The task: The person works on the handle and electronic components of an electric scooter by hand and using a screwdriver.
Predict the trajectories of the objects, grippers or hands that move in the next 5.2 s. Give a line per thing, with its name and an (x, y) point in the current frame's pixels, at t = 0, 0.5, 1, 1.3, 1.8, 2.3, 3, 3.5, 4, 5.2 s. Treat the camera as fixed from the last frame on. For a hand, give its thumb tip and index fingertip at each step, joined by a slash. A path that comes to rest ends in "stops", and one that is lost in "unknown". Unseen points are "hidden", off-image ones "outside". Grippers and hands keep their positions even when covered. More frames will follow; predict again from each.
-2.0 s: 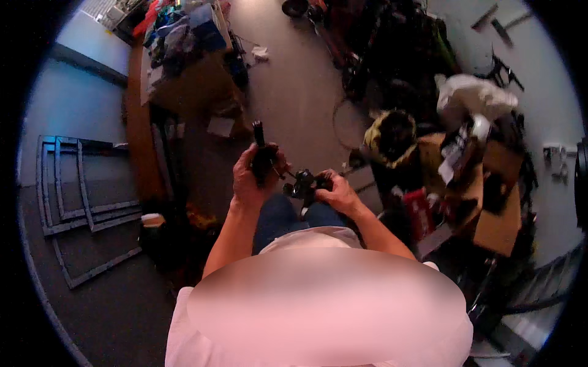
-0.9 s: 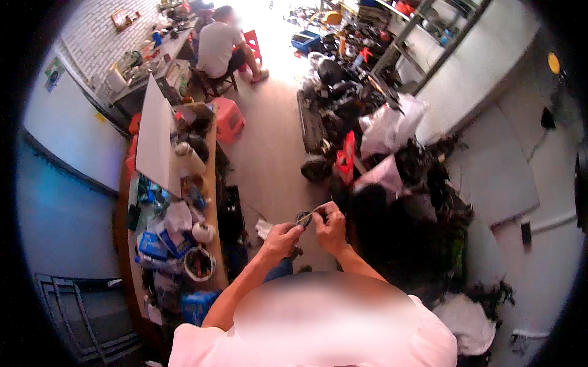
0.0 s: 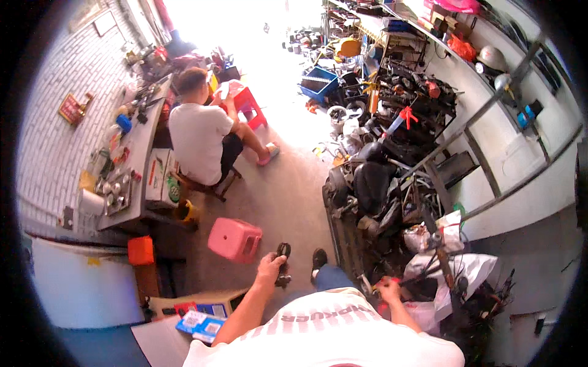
black scooter switch unit with coiled cable: (282, 261) (273, 114) (268, 56) (259, 38) (262, 23) (268, 8) (280, 15) (279, 13) (289, 11) (286, 10)
left hand: (286, 258)/(285, 259) (273, 114)/(274, 115) (270, 56)/(268, 58) (259, 37)/(259, 39) (261, 23)/(261, 23) (268, 8)/(268, 9) (277, 12)/(276, 16) (271, 8)/(272, 11) (283, 8)/(283, 9) (287, 10)/(289, 11)
right hand: (382, 286)/(384, 285) (356, 130)/(359, 132) (330, 104)/(332, 106) outside (315, 69)/(316, 72) (302, 21)/(304, 23) (312, 23)/(313, 25) (349, 18)/(353, 20) (319, 12)/(321, 15) (311, 27)/(312, 29)

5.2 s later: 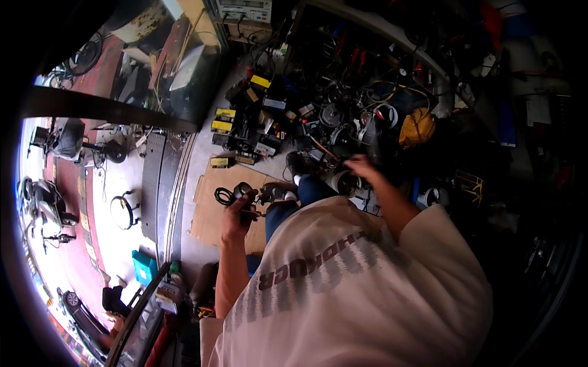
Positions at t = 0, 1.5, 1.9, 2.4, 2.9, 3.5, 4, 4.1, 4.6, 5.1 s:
black scooter switch unit with coiled cable: (237, 196) (356, 128) (350, 124) (338, 118) (344, 130) (347, 134) (343, 134) (342, 135) (344, 142) (345, 140)
red-handled pliers: (358, 58) (358, 58) (358, 58) (358, 58) (358, 58) (358, 58) (358, 58) (358, 58) (361, 56) (383, 57)
left hand: (245, 196)/(250, 191) (358, 133)/(358, 133) (348, 129)/(350, 129) (340, 122)/(341, 124) (348, 134)/(348, 137) (350, 138)/(350, 141) (347, 137)/(345, 142) (347, 138)/(344, 143) (348, 145)/(346, 150) (350, 144)/(348, 148)
right hand: (345, 163)/(347, 164) (358, 84)/(360, 78) (353, 69)/(363, 58) (353, 71)/(362, 60) (337, 60)/(344, 52) (333, 66)/(335, 64) (353, 66)/(354, 64) (352, 71)/(353, 66) (362, 62)/(371, 64) (382, 64)/(383, 66)

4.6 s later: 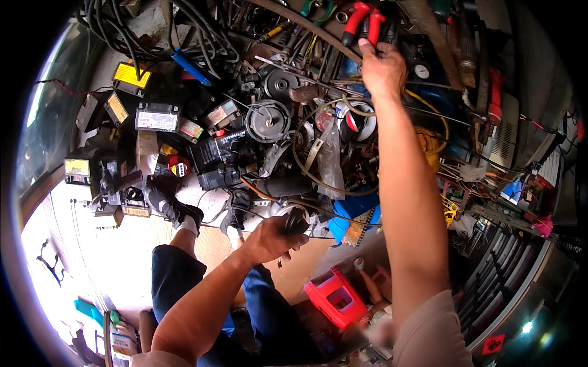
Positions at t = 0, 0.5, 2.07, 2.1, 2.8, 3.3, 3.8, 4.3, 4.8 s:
black scooter switch unit with coiled cable: (295, 223) (296, 218) (294, 209) (295, 208) (299, 196) (293, 160) (297, 169) (285, 200) (292, 208)
red-handled pliers: (364, 26) (409, 43) (370, 13) (368, 12) hidden hidden hidden hidden hidden
left hand: (304, 237)/(299, 240) (307, 233)/(302, 233) (305, 228)/(300, 224) (305, 227)/(300, 223) (305, 210)/(308, 205) (305, 186)/(310, 175) (304, 192)/(307, 184) (297, 214)/(298, 213) (304, 223)/(302, 222)
right hand: (361, 41)/(376, 47) (399, 53)/(398, 58) (372, 20)/outside (371, 20)/outside outside (314, 17)/outside (361, 27)/outside (349, 34)/outside (338, 33)/(349, 3)

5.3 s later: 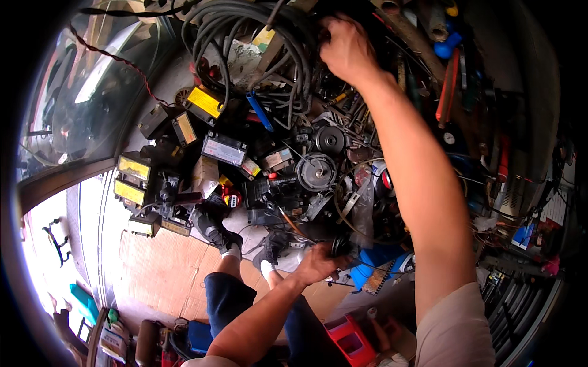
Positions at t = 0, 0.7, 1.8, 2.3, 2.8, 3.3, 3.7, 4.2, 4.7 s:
black scooter switch unit with coiled cable: (341, 247) (338, 239) (358, 292) outside hidden hidden hidden hidden hidden
left hand: (348, 259)/(346, 259) (353, 252)/(351, 250) (360, 315)/(361, 300) unknown
right hand: (327, 37)/(322, 23) (318, 36)/(321, 24) (395, 205)/(393, 195) unknown

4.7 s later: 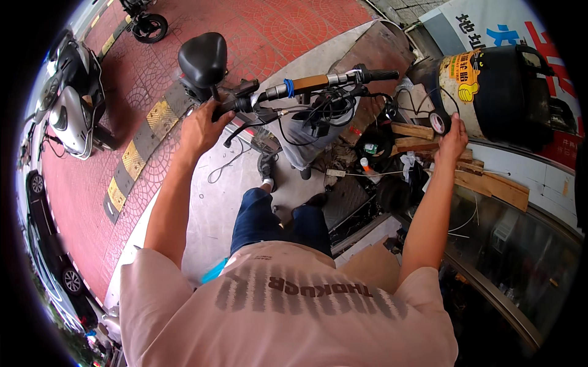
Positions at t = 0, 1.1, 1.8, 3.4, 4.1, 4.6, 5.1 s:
black scooter switch unit with coiled cable: (404, 103) (353, 94) stops
roll of black electrical tape: (439, 122) hidden hidden hidden hidden (380, 135) (380, 135)
left hand: (231, 113)/(220, 107) (259, 142)/(246, 148) (255, 137)/(246, 144) (244, 148)/(235, 146) (226, 129)/(225, 139) (199, 100)/(182, 86) (374, 209)/(366, 205)
right hand: (455, 116)/(447, 117) (352, 133)/(352, 137) (366, 141)/(356, 137) unknown

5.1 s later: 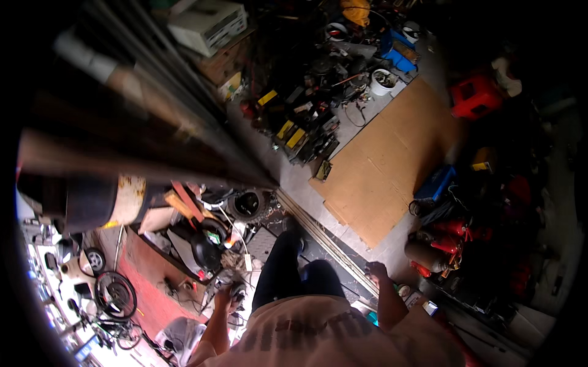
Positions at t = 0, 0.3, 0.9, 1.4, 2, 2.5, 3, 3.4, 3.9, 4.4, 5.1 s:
small metal hex keys: (367, 272) (387, 224) (368, 79) hidden hidden hidden hidden hidden (316, 164) (242, 291) (179, 336)
left hand: (226, 286)/(228, 287) (301, 187)/(294, 183) outside outside (256, 0)/outside outside outside outside/(283, 1) (300, 164)/(316, 160) (244, 293)/(264, 288) outside
right hand: (362, 262)/(362, 263) (389, 212)/(387, 213) (367, 83)/(365, 88) (292, 22)/(287, 23) (280, 14)/(274, 16) (281, 21)/(280, 22) (300, 23)/(300, 24) (366, 46)/(370, 49) (316, 174)/(307, 171) (210, 276)/(215, 285) (172, 336)/(181, 337)

